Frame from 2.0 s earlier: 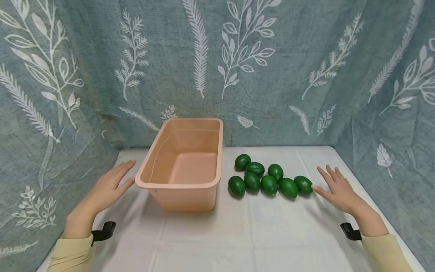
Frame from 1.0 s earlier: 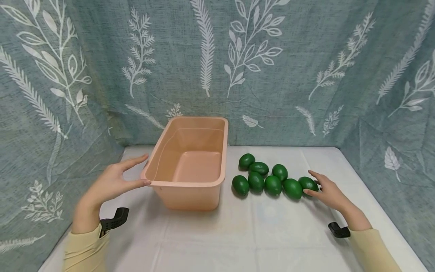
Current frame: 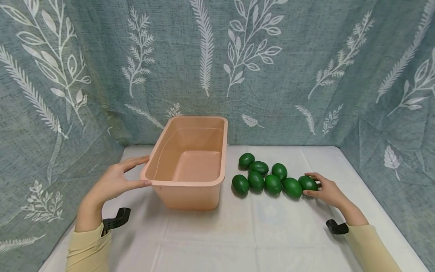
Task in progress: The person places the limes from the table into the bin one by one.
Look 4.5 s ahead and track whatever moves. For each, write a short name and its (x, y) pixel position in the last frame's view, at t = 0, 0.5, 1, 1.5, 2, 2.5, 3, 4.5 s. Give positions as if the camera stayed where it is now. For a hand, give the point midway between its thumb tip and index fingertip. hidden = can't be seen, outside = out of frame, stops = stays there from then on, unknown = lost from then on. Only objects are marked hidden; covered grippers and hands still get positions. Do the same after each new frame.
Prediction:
green lime: (308, 185) (309, 179) (301, 163) (285, 147) (264, 133) (238, 126) (211, 128) hidden
right hand: (292, 180) (293, 175) (286, 160) (271, 144) (251, 132) (225, 124) (199, 126) (239, 140)

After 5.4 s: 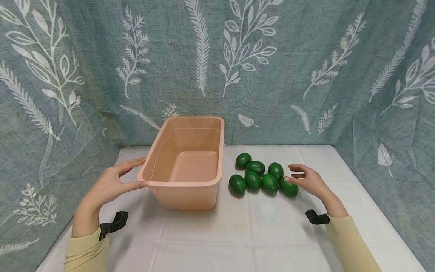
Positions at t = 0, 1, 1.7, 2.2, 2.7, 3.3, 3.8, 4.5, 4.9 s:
green lime: (289, 187) (287, 186) (283, 162) (272, 148) (256, 138) (228, 133) (205, 136) (183, 156) (183, 156)
right hand: (276, 170) (276, 181) (273, 159) (261, 145) (247, 135) (220, 130) (198, 133) (198, 134) (216, 135)

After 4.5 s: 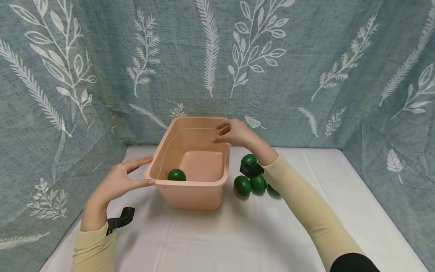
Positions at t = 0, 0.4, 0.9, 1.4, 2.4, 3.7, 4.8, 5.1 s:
green lime: (285, 174) (285, 174) (285, 174) (285, 174) (285, 174) (288, 173) (284, 160) (276, 156)
right hand: (205, 134) (223, 136) (244, 142) (263, 151) (278, 166) (278, 169) (273, 155) (265, 151)

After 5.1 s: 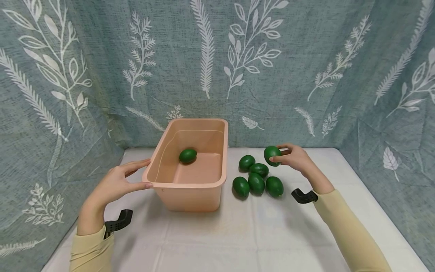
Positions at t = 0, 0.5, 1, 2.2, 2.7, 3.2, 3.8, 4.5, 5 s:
green lime: (273, 156) (256, 146) (236, 141) (193, 145) (184, 176) stops
right hand: (263, 151) (247, 143) (226, 138) (188, 139) (201, 136) (224, 141) (248, 150) (262, 165) (266, 176)

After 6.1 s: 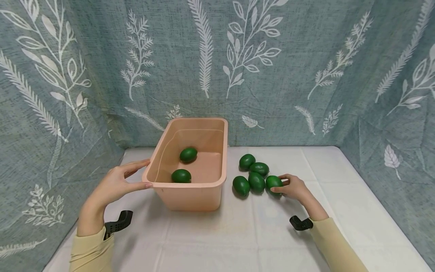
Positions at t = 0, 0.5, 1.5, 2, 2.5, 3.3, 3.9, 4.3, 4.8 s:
green lime: (274, 185) (276, 181) (270, 162) (259, 151) (246, 142) (218, 140) (201, 139) (195, 181) (195, 181)
right hand: (264, 182) (266, 178) (260, 160) (249, 149) (236, 140) (210, 138) (191, 138) (198, 133) (216, 137)

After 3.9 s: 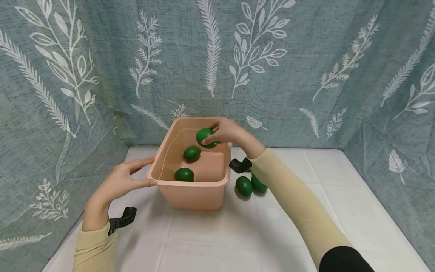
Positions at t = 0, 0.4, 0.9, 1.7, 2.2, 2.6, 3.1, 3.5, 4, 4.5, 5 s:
green lime: (207, 138) (199, 179) stops
green lime: (259, 184) (259, 184) (259, 184) (259, 184) (259, 184) (259, 184) (259, 182) (260, 182) (261, 184) (266, 177) (265, 162)
right hand: (197, 136) (204, 131) (221, 136) (249, 156) (255, 169) (255, 176) (252, 180) (251, 180) (253, 181) (256, 174) (256, 160)

